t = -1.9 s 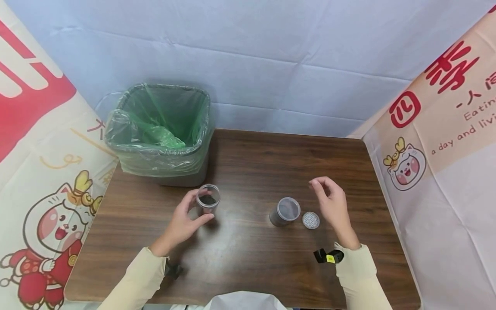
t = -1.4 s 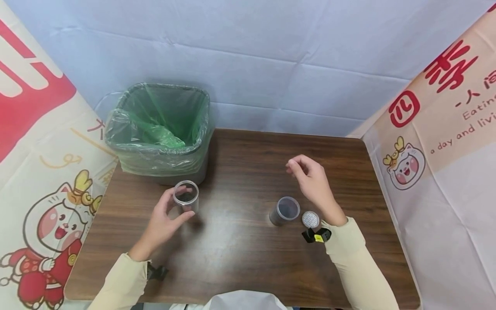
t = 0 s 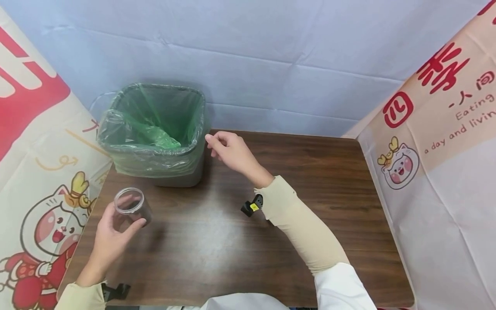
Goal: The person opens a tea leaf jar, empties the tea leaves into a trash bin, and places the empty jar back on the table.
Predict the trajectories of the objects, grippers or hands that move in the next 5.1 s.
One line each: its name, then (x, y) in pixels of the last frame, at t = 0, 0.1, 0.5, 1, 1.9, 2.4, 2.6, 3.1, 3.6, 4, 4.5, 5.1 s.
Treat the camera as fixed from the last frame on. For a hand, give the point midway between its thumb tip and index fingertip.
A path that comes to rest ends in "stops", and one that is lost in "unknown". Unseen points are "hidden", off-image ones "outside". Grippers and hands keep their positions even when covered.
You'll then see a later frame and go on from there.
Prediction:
small clear open jar: (133, 208) (131, 208) (122, 211) (116, 212) (88, 186) (82, 164) (78, 156) (81, 136) (85, 124) (91, 119) (97, 116) (102, 117)
left hand: (144, 209) (142, 209) (134, 212) (128, 212) (101, 189) (96, 172) (92, 158) (89, 135) (92, 126) (97, 121) (103, 118) (109, 117)
right hand: (213, 144) (210, 143) (203, 145) stops

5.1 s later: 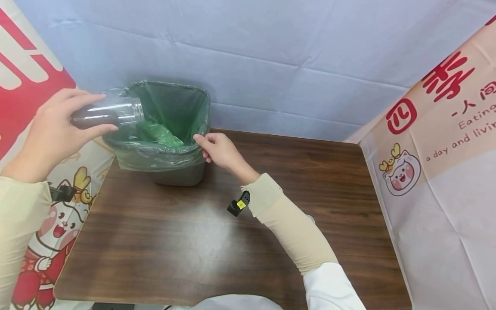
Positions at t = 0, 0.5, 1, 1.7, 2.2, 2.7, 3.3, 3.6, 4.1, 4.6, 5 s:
small clear open jar: (108, 113) (108, 111) (110, 110) (113, 110) (115, 109) (118, 112) (121, 115) (122, 116) stops
left hand: (114, 114) (113, 112) (115, 111) (118, 114) (119, 114) (124, 114) stops

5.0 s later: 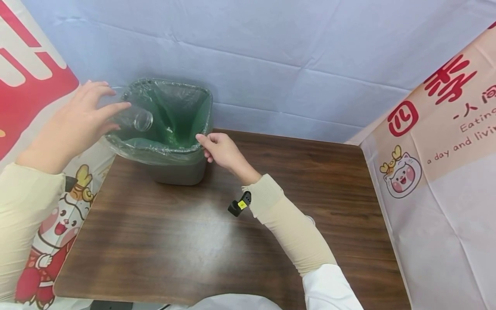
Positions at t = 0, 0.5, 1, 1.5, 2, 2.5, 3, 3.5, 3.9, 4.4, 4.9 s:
small clear open jar: (128, 116) (124, 117) (125, 112) (124, 116) (125, 119) (121, 117) (118, 114) (112, 111) (105, 112) (95, 118) (89, 131)
left hand: (129, 116) (126, 117) (126, 114) (126, 116) (126, 119) (123, 117) (121, 115) (114, 113) (109, 111) (97, 114) (97, 132)

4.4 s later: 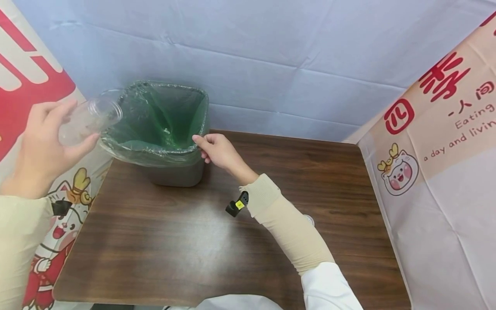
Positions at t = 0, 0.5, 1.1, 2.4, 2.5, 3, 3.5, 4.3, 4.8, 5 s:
small clear open jar: (91, 121) (84, 133) (91, 162) (130, 202) (131, 203) (137, 206) stops
left hand: (92, 116) (92, 134) (102, 160) (137, 202) (139, 203) (143, 206) stops

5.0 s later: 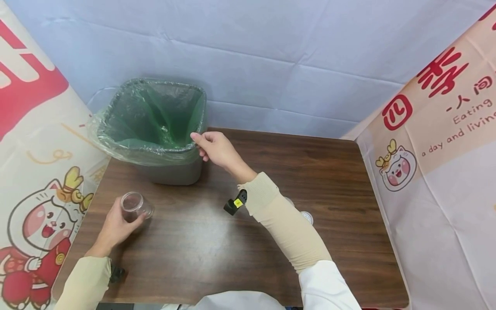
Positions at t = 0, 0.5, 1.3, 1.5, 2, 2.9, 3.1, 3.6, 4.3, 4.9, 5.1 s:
left hand: (144, 207) (144, 205) (133, 199) (131, 199) (123, 195) (146, 194) (157, 195) (171, 197) (177, 198) (183, 199) (187, 199)
right hand: (202, 143) (202, 143) (213, 142) (219, 142) (239, 145) (296, 172) (301, 181) (298, 201) (288, 208) stops

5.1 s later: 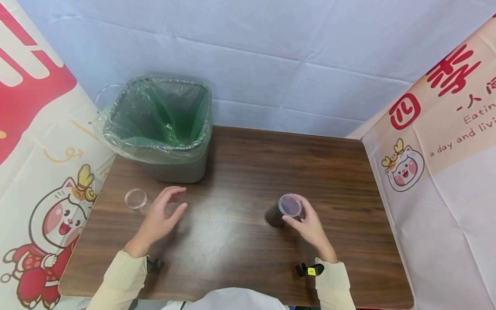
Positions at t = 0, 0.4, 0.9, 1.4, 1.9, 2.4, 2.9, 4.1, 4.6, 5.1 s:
tall lidded plastic tea jar: (283, 210) (280, 207) (271, 203) (258, 204) (255, 205) (257, 205) stops
left hand: (192, 197) (200, 195) (220, 198) (244, 203) (252, 206) (253, 207) stops
right hand: (293, 206) (292, 202) (283, 199) (270, 201) (264, 201) (266, 200) (269, 196) (270, 196) (269, 197) (273, 199)

